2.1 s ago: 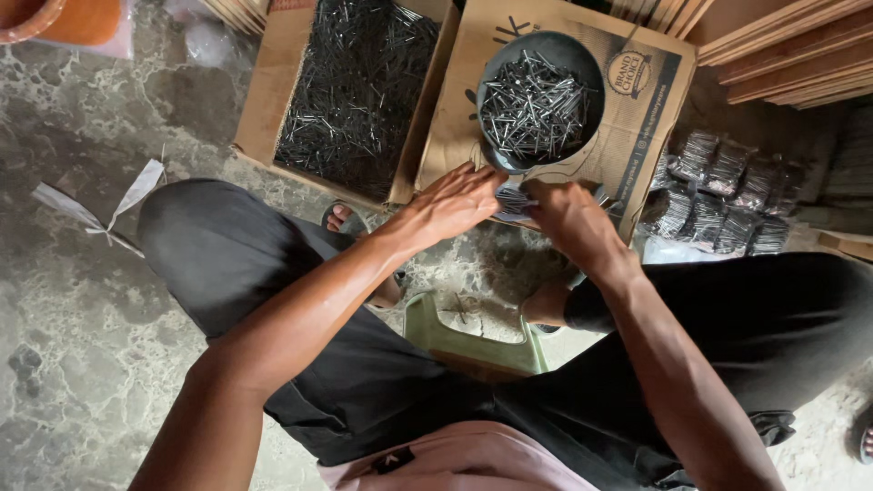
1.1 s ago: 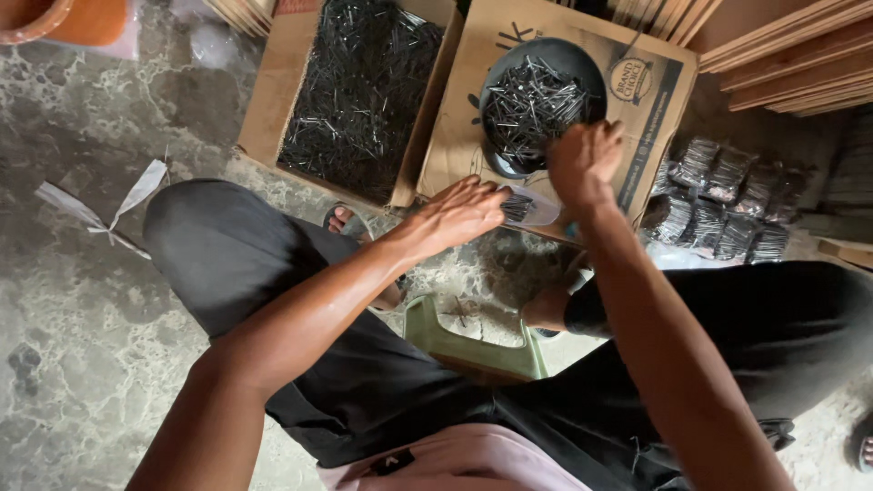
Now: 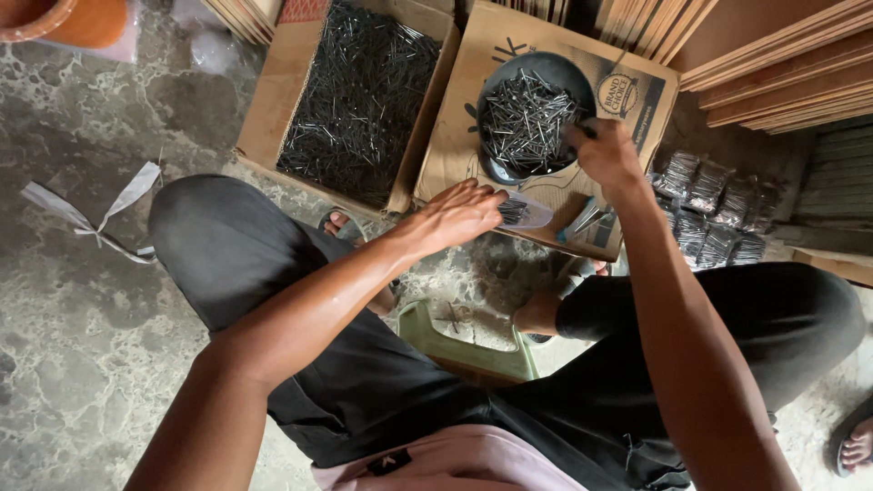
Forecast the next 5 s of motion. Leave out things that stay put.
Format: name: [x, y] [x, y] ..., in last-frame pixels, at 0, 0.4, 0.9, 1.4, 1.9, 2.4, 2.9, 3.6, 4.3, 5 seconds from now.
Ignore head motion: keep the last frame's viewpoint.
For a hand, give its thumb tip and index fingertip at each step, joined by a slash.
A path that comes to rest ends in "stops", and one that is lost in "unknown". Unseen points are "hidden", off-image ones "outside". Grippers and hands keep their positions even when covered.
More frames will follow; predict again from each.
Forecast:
small black magnet: [584, 130] [554, 161] [526, 196] [525, 200] [526, 199] hidden hidden hidden hidden [575, 141]
right hand: [549, 125]/[557, 140] [538, 167]/[542, 165] [519, 206]/[523, 196] [513, 213]/[527, 201] [516, 205]/[525, 203] [521, 212]/[522, 215] [512, 215]/[514, 221] [536, 215]/[539, 217] [553, 137]/[562, 140] [557, 144]/[561, 138]

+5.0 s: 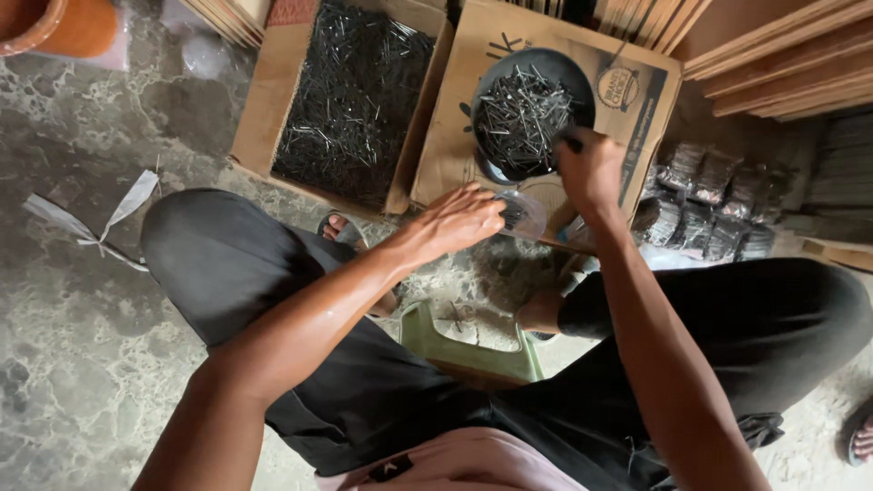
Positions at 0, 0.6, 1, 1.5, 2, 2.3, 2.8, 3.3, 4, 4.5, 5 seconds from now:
small clear plastic bag of nails: [517, 213] [515, 213] [512, 214] [509, 213] [504, 212] [501, 213] [500, 216] [498, 210] [499, 212] [497, 214] [512, 216]
small black magnet: [572, 140] [574, 146] [554, 206] [532, 209] [514, 214] hidden hidden hidden hidden hidden [565, 145]
right hand: [553, 144]/[557, 138] [559, 152]/[561, 144] [541, 221]/[544, 207] [527, 210]/[530, 208] [515, 223]/[521, 223] [515, 219]/[517, 229] [515, 215]/[515, 227] [510, 215]/[510, 228] [508, 219]/[512, 229] [501, 220]/[505, 227] [531, 167]/[544, 165]

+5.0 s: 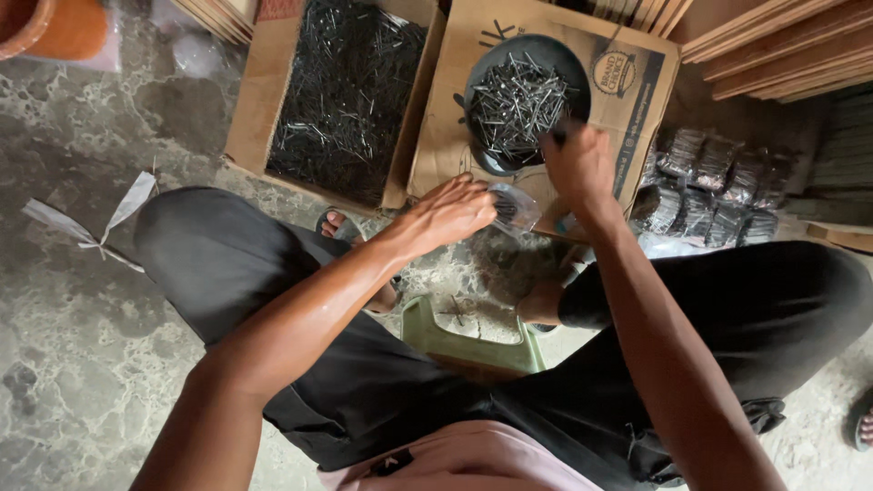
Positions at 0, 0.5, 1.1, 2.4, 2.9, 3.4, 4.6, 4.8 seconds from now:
small black magnet: [562, 134] [555, 118] [536, 170] hidden hidden hidden [521, 132] [533, 126]
right hand: [528, 157]/[542, 155] [525, 131]/[564, 119] [507, 189]/[523, 181] [515, 208]/[521, 214] [501, 213]/[506, 225] [512, 211]/[515, 217] [509, 138]/[528, 124] [517, 144]/[522, 127]

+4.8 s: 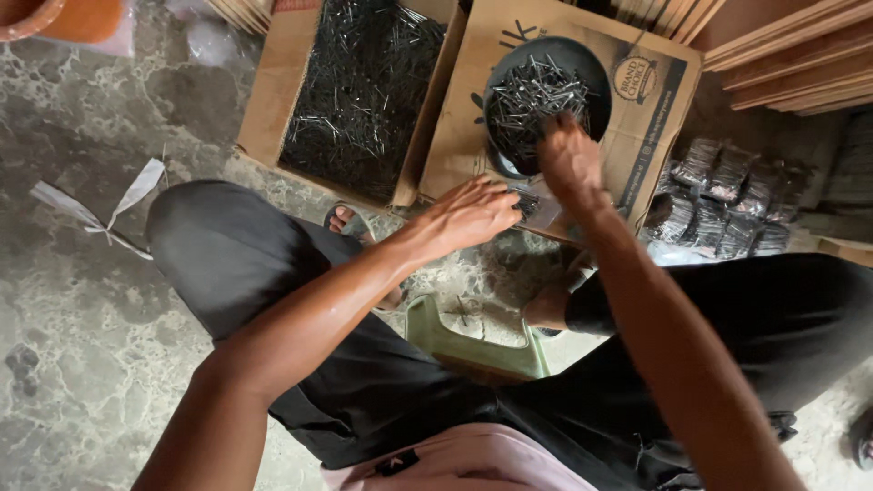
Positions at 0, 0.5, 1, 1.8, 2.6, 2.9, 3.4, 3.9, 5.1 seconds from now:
small clear plastic bag of nails: [531, 207] [531, 206] [531, 206] [525, 207] [517, 208] stops
small black magnet: [553, 128] [589, 111] [561, 129] [567, 185] [533, 201] hidden hidden hidden hidden
left hand: [503, 219]/[501, 221] [501, 217]/[497, 218] [498, 218]/[496, 218] [492, 221]/[484, 220] stops
right hand: [535, 145]/[542, 128] [571, 122]/[578, 109] [546, 150]/[554, 134] [551, 211]/[565, 195] [530, 207]/[537, 215] [521, 216]/[537, 214] [524, 218]/[534, 219] [518, 209]/[520, 221] [518, 211]/[518, 217]

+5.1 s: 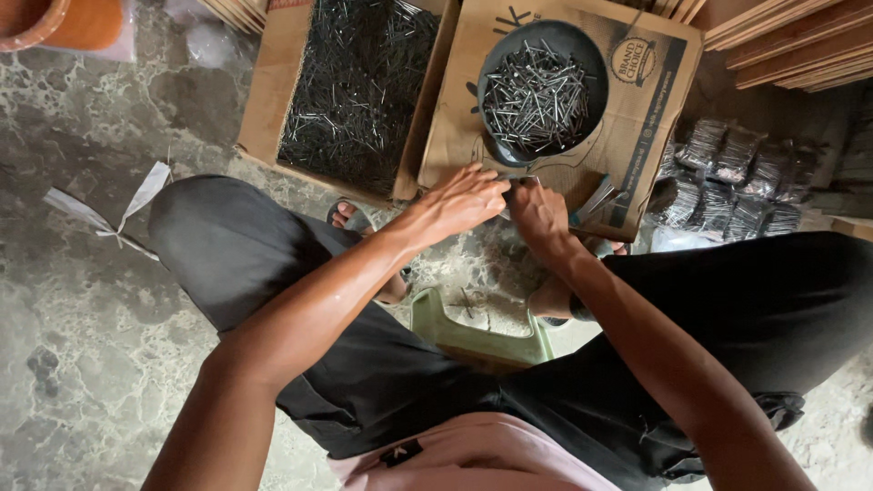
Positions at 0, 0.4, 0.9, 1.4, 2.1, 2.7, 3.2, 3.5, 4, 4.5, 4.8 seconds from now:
small clear plastic bag of nails: [510, 195] [504, 197] [509, 195] [515, 195] [515, 195] [518, 197] [520, 196] [523, 197] [528, 194] [523, 195] [522, 196]
small black magnet: hidden hidden hidden hidden hidden hidden hidden [567, 127] [548, 110] [574, 97] [582, 120]
left hand: [497, 206]/[480, 212] [497, 206]/[482, 210] [499, 208]/[484, 209] [501, 207]/[485, 209] [498, 203]/[482, 205] [497, 208]/[484, 210] [500, 210]/[491, 211] [497, 211]/[496, 212] [511, 204]/[506, 208] [496, 207]/[491, 208] [491, 210]/[498, 210]
right hand: [518, 199]/[517, 206] [513, 192]/[517, 196] [544, 195]/[535, 199] [532, 221]/[533, 226] [543, 220]/[541, 224] [542, 230]/[543, 230] [533, 229]/[539, 234] [546, 144]/[562, 139] [531, 124]/[539, 115] [554, 106]/[559, 96] [559, 131]/[560, 122]

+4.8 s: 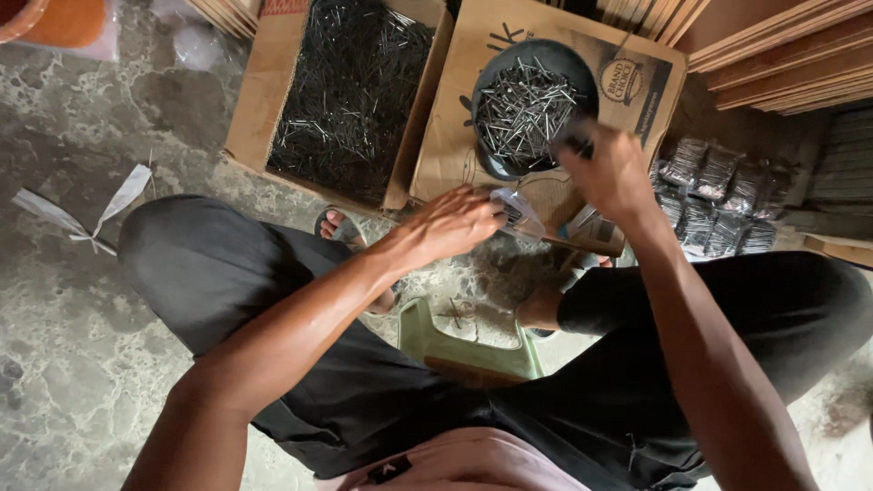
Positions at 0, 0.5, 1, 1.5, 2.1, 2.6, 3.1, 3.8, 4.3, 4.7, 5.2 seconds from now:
small clear plastic bag of nails: [514, 213] [507, 211] [508, 211] [500, 210] [506, 210] [508, 209] [511, 213] [512, 215] [512, 211] [509, 211] [496, 209]
small black magnet: [576, 142] [536, 205] [531, 214] [516, 207] [525, 218] [551, 214] [549, 132] [577, 132] [576, 143] [531, 221] hidden
left hand: [484, 226]/[491, 226] [480, 225]/[467, 231] [491, 226]/[478, 227] [488, 225]/[473, 226] [488, 222]/[474, 223] [484, 224]/[472, 225] [492, 226]/[479, 223] [492, 223]/[489, 215] [495, 221]/[493, 213] [494, 218]/[478, 218] [495, 224]/[496, 207]
right hand: [553, 152]/[554, 143] [519, 213]/[529, 210] [524, 223]/[529, 218] [506, 215]/[509, 206] [511, 230]/[514, 220] [515, 230]/[550, 225] [533, 148]/[552, 142] [553, 133]/[559, 129] [555, 149]/[559, 141] [525, 233]/[527, 229] [513, 214]/[514, 219]

